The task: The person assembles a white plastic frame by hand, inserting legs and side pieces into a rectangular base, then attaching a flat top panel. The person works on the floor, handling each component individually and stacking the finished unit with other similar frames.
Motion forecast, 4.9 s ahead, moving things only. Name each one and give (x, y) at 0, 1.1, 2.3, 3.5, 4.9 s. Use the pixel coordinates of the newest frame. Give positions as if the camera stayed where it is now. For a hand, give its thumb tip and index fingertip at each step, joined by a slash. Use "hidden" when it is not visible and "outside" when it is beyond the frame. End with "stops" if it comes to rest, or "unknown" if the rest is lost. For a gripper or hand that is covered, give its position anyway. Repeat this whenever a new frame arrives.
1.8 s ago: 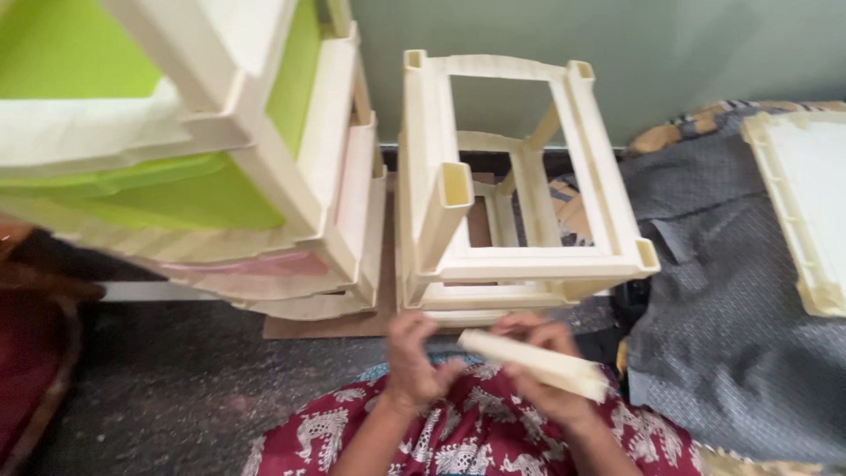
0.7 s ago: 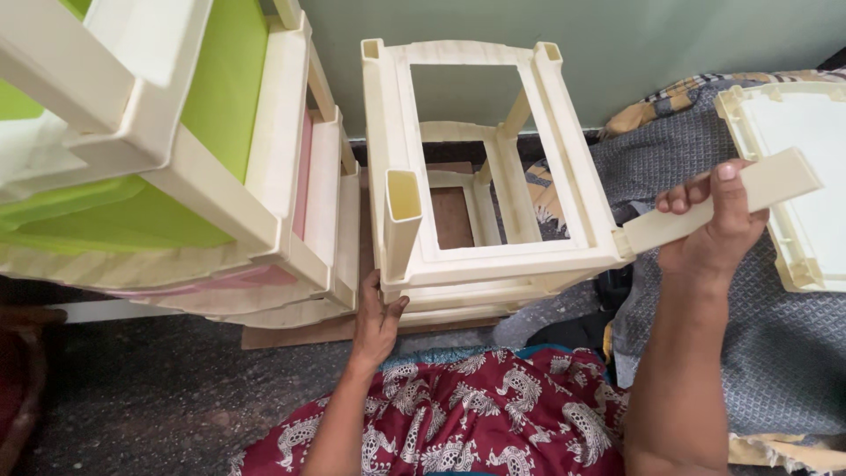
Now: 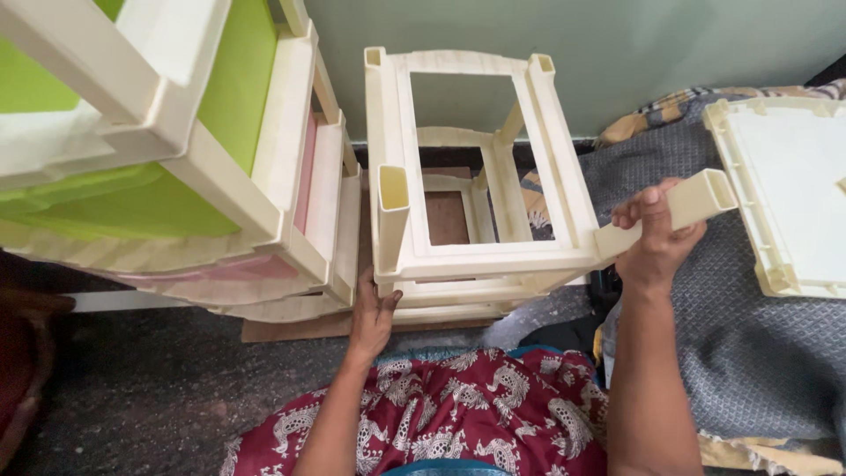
cream plastic rack frame: (469, 188) (451, 200) (461, 210) (467, 197) (475, 199)
cream plastic leg: (665, 216) (643, 234) stops
cream plastic leg: hidden hidden outside hidden (538, 349)
cream plastic leg: hidden hidden outside hidden (412, 344)
left hand: (395, 293)/(377, 268) (400, 296)/(383, 270) (389, 314)/(383, 298) (394, 323)/(381, 324) (434, 351)/(425, 352)
right hand: (651, 191)/(660, 192) (383, 164)/(379, 148) outside unknown

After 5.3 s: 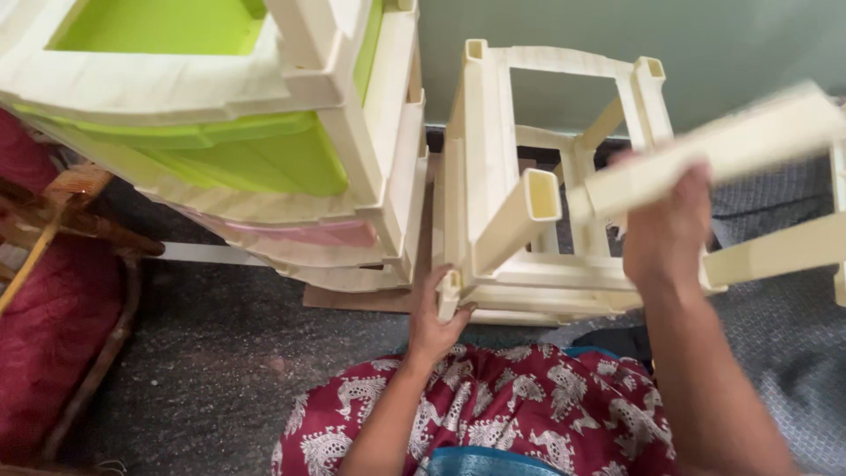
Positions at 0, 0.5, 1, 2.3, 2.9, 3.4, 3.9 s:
cream plastic rack frame: (549, 192) (549, 197) (547, 202) (543, 200) (560, 202) (560, 202) (566, 214)
cream plastic leg: (707, 152) (543, 22) (499, 41) (491, 17) stops
cream plastic leg: (448, 295) (457, 290) (454, 294) (452, 293) (446, 352) (608, 351) (714, 90)
left hand: (470, 305)/(445, 272) (477, 314)/(462, 280) (473, 315)/(460, 284) (471, 314)/(454, 282) (440, 359)/(459, 330) (482, 324)/(455, 280) (492, 302)/(483, 281)
right hand: (690, 172)/(653, 158) (514, 25)/(534, 13) (488, 45)/(497, 41) (552, 52)/(563, 30) (464, 392)/(471, 349) (565, 348)/(579, 324) (747, 77)/(798, 54)

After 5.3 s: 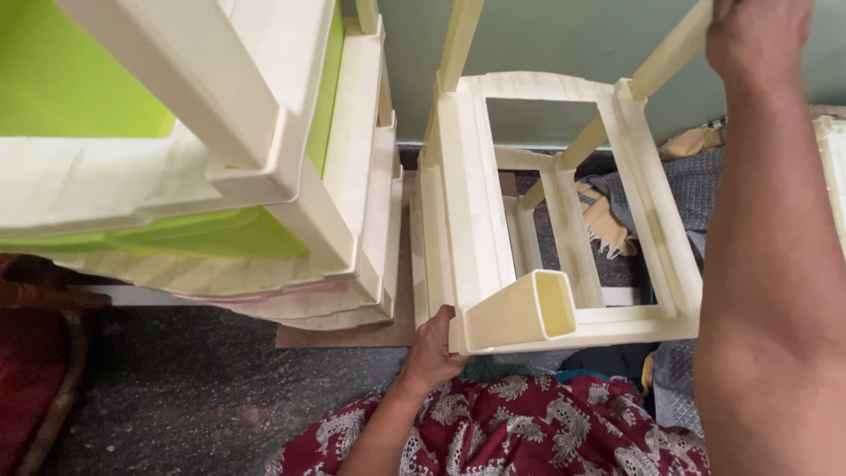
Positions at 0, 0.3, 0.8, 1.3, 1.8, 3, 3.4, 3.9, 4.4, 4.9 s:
cream plastic rack frame: (542, 218) (543, 220) (542, 218) (558, 237) (522, 224) (502, 216) (509, 218) (517, 216) (523, 255) (532, 265)
cream plastic leg: (674, 50) (658, 55) (668, 53) (745, 9) stops
flat white top panel: (833, 178) (833, 178) (833, 178) (833, 178) (833, 178) outside outside outside (622, 55) (608, 64)
left hand: (474, 342)/(464, 325) (474, 345)/(465, 327) (474, 342)/(461, 325) (477, 344)/(463, 317) (439, 306)/(432, 294) (433, 294)/(428, 287) (436, 296)/(428, 284) (442, 297)/(422, 271) (442, 294)/(428, 275) (444, 298)/(432, 280)
right hand: outside outside (701, 20)/outside outside (688, 269)/(681, 263) outside outside outside outside (845, 196)/(839, 189)

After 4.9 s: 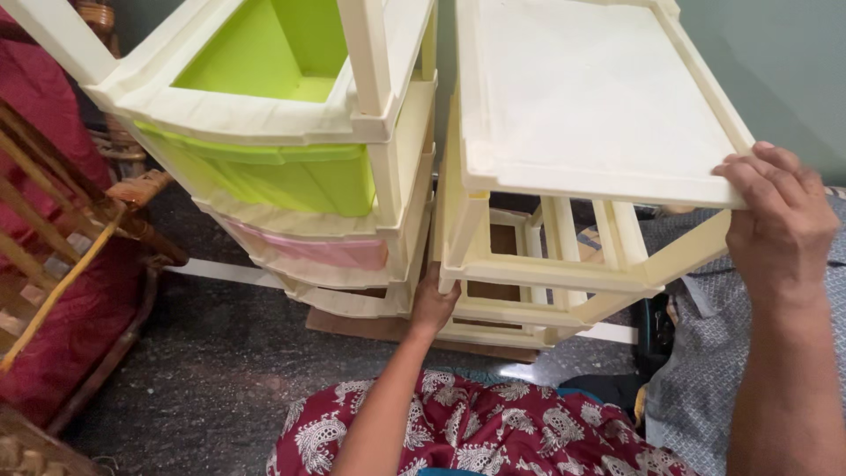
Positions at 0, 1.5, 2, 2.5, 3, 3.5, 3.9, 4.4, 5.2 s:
cream plastic rack frame: (535, 264) (537, 269) (536, 258) (530, 257) (528, 274) (604, 286) (604, 291) (612, 297) (576, 279)
cream plastic leg: (687, 251) (687, 251) (687, 251) (687, 251) (712, 272) (711, 265) (709, 271) (708, 270) (714, 278)
flat white top panel: (588, 95) (596, 106) (603, 101) (585, 113) (585, 113) (611, 119) (618, 126) (610, 127) (618, 124)
left hand: (458, 279)/(449, 264) (461, 283)/(451, 267) (461, 283)/(450, 264) (455, 279)/(446, 261) (666, 293)/(680, 266) (709, 219)/(691, 177) (713, 242)/(713, 198) (689, 242)/(696, 207) (768, 252)/(802, 213)
right hand: (737, 178)/(728, 170) (497, 197)/(477, 160) (500, 52)/outside (712, 230)/(809, 210) (669, 288)/(702, 260) (662, 282)/(690, 249) (659, 282)/(693, 249) (656, 280)/(695, 247) (655, 292)/(698, 250)

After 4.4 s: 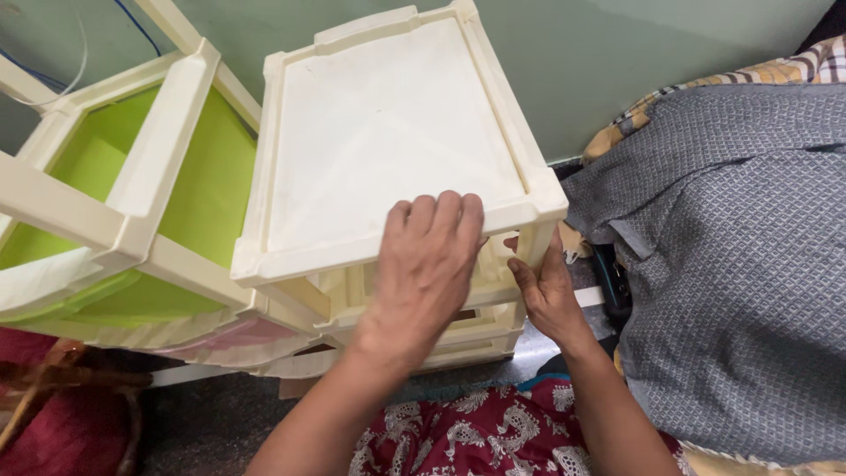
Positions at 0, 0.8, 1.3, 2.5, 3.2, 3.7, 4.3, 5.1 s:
cream plastic rack frame: (449, 304) (409, 299) (428, 288) (452, 289) (416, 257) (380, 248) (407, 247) (437, 284)
cream plastic leg: (534, 245) (533, 255) (532, 262) (335, 325) (263, 200) (201, 183) (201, 183) hidden
cream plastic leg: (454, 21) (454, 21) (454, 21) (454, 21) (541, 252) (489, 271) (412, 247) hidden
flat white top panel: (390, 139) (385, 137) (411, 126) (440, 142) (414, 99) (393, 109) (372, 95) (391, 142)
left hand: (474, 237)/(465, 201) (550, 221)/(555, 176) (425, 320)/(395, 298) (385, 326)/(367, 298) (314, 229)/(257, 214) (479, 346)/(439, 273) (415, 289)/(387, 228) (381, 310)/(325, 267)
right hand: (512, 261)/(539, 215) (510, 276)/(539, 219) (515, 254)/(523, 247) (596, 226)/(625, 204) (505, 284)/(514, 257) (447, 328)/(469, 273) (453, 307)/(466, 257) (423, 337)/(421, 301)

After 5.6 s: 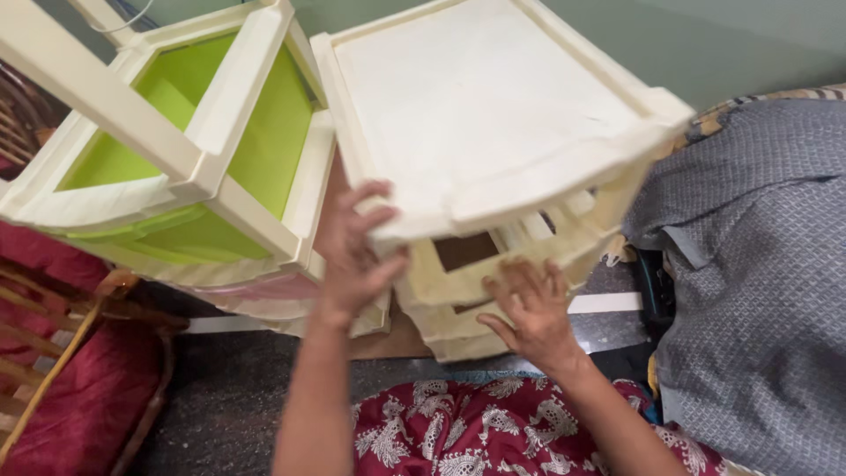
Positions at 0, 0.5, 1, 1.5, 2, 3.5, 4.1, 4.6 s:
cream plastic rack frame: (496, 258) (455, 256) (476, 262) (486, 256) (471, 254) (465, 264) (477, 278) (464, 275)
cream plastic leg: (621, 192) (621, 192) (589, 199) (574, 194) (556, 227) stops
flat white top panel: (482, 108) (445, 98) (458, 102) (455, 100) (446, 105) (484, 152) hidden hidden
left hand: (408, 251)/(398, 216) (477, 221)/(505, 184) (505, 181)/(511, 166) (496, 171)/(507, 154) (497, 182)/(509, 162) (387, 321)/(353, 296) (402, 327)/(381, 296) (387, 322)/(373, 298)
right hand: (480, 314)/(489, 278) (528, 274)/(558, 226) (518, 207)/(546, 178) (537, 188)/(555, 173) (570, 210)/(599, 144) (515, 297)/(526, 275) (521, 296)/(527, 284) (519, 294)/(524, 287)

